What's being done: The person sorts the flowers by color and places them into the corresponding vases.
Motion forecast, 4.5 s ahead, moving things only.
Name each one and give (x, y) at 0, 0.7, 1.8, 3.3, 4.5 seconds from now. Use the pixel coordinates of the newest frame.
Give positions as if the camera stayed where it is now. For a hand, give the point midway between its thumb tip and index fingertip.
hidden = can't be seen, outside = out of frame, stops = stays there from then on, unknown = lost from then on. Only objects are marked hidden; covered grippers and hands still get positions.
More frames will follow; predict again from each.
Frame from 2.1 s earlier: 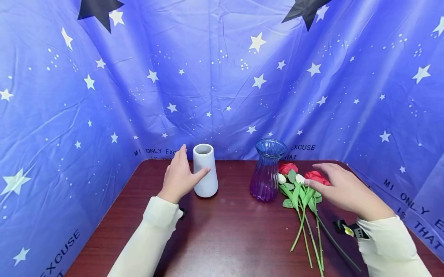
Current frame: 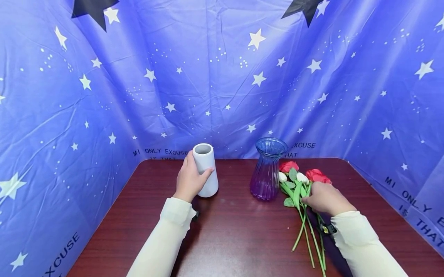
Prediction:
white tulip with green leaves: (305, 204) (305, 203) (315, 173) (315, 162) (313, 164)
white tulip with green leaves: (307, 202) (306, 201) (316, 171) (314, 161) (309, 163)
right hand: (314, 205) (314, 207) (320, 179) (321, 167) (325, 162)

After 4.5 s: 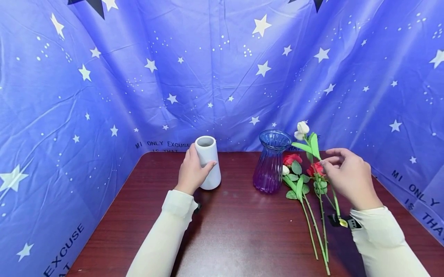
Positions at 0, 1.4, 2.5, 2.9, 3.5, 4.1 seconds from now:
white tulip with green leaves: (318, 158) (327, 147) (320, 137) (311, 136) (292, 136) (284, 134)
white tulip with green leaves: (315, 157) (298, 188) stops
right hand: (331, 156) (339, 148) (323, 143) (314, 142) (295, 140) (285, 138)

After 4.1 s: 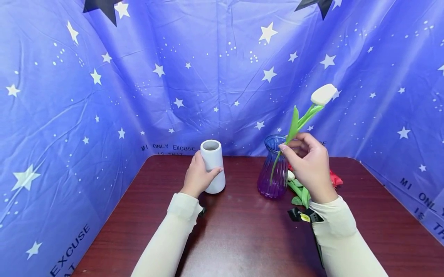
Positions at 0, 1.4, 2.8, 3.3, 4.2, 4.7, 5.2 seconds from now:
white tulip with green leaves: (289, 138) (276, 134) (263, 129) (259, 127) (244, 133) (237, 138) (231, 141)
right hand: (291, 143) (284, 132) (274, 129) (270, 128) (253, 135) (246, 140) (242, 142)

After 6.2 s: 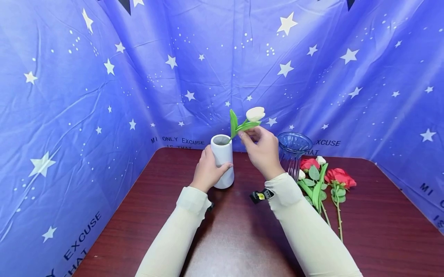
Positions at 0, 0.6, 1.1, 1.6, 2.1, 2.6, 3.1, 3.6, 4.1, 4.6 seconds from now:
white tulip with green leaves: (234, 134) (228, 135) (223, 138) (221, 140) stops
right hand: (246, 132) (239, 128) (233, 134) (231, 137) (230, 138) (230, 138) (230, 139) (234, 144) (242, 151) (253, 160)

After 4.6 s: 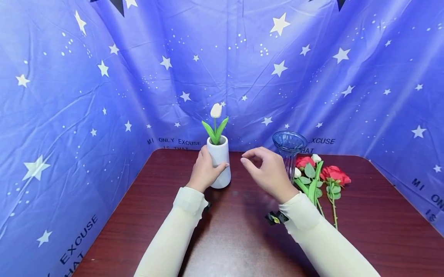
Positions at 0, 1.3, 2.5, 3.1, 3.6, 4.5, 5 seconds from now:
right hand: (248, 159) (277, 164) (305, 165) (316, 174) (322, 184) (319, 191) (318, 194)

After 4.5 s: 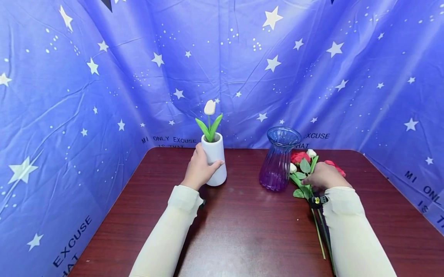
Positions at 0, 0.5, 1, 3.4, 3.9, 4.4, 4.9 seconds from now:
white tulip with green leaves: (308, 185) (308, 185) (308, 185) hidden (318, 168) (318, 160) (320, 150)

